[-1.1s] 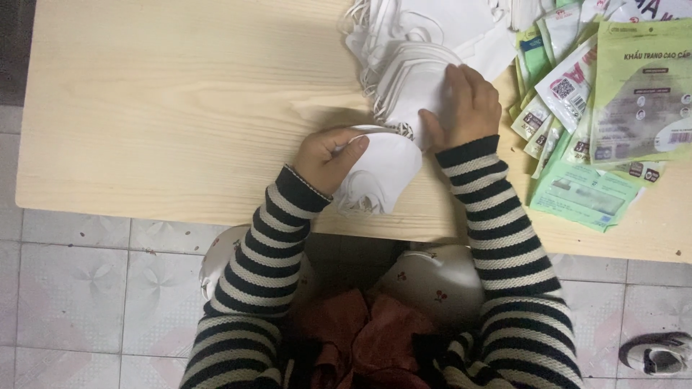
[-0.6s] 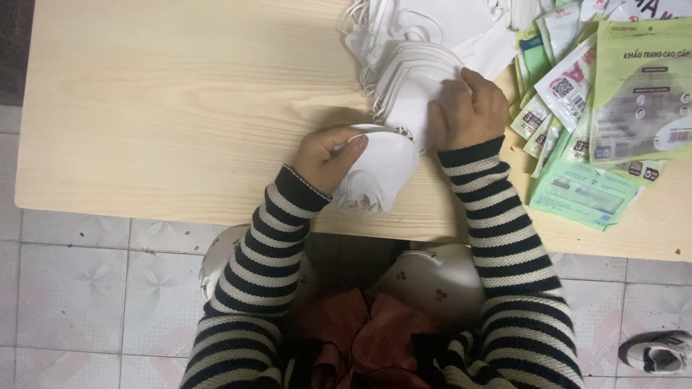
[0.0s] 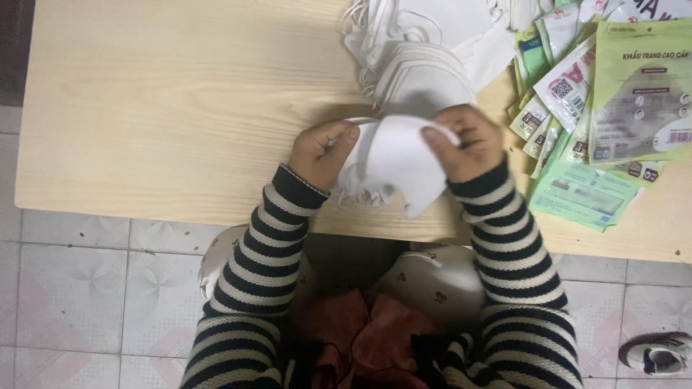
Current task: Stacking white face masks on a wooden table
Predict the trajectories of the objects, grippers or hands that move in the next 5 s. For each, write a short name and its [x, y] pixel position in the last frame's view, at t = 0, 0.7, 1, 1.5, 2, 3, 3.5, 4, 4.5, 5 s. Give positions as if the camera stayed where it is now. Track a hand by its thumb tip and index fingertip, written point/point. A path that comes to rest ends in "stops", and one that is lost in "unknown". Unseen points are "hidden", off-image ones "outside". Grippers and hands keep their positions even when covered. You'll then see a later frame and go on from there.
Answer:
small stack of white face masks: [357, 164] [378, 167] [380, 167] [379, 168] [373, 160] [371, 162] [376, 165] [372, 161] [371, 161] [378, 164]
white face mask: [409, 160] [383, 164] [384, 164] [383, 166] [377, 159] hidden hidden hidden hidden hidden
white face mask: [425, 92] [425, 92] [425, 92] [425, 92] [429, 107] [376, 163] [380, 168] [376, 163] hidden hidden
white face mask: hidden hidden hidden hidden hidden [425, 99] [425, 99] [440, 89] [383, 163] [382, 161]
left hand: [353, 123]/[363, 129] [368, 130]/[372, 135] [365, 132]/[372, 136] [367, 136]/[374, 134] [363, 130]/[369, 128] [362, 132]/[362, 123] [356, 140]/[372, 130] [349, 137]/[364, 134] [353, 122]/[367, 138] [359, 135]/[365, 140]
right hand: [423, 127]/[433, 117] [415, 105]/[431, 87] [425, 114]/[448, 86] [428, 112]/[454, 83] [449, 106]/[462, 104] [410, 120]/[417, 115] [429, 112]/[456, 81] [461, 101]/[467, 96] [393, 149]/[400, 150] [428, 106]/[457, 79]

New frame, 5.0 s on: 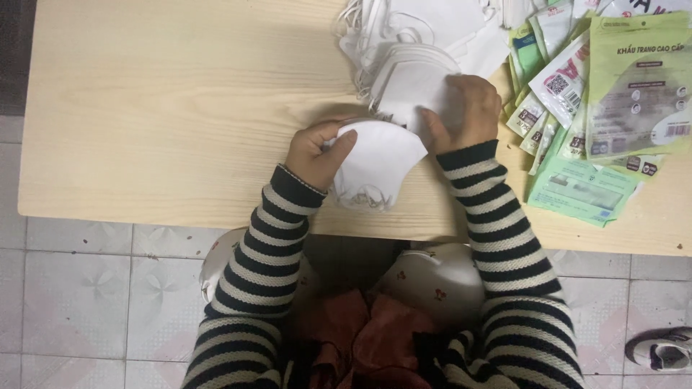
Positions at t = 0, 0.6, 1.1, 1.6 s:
white face mask: [418, 93] [411, 97] [400, 112] [398, 111]
right hand: [425, 105]/[452, 77] [420, 110]/[443, 86] [418, 109]/[429, 110] [407, 108]/[418, 106]

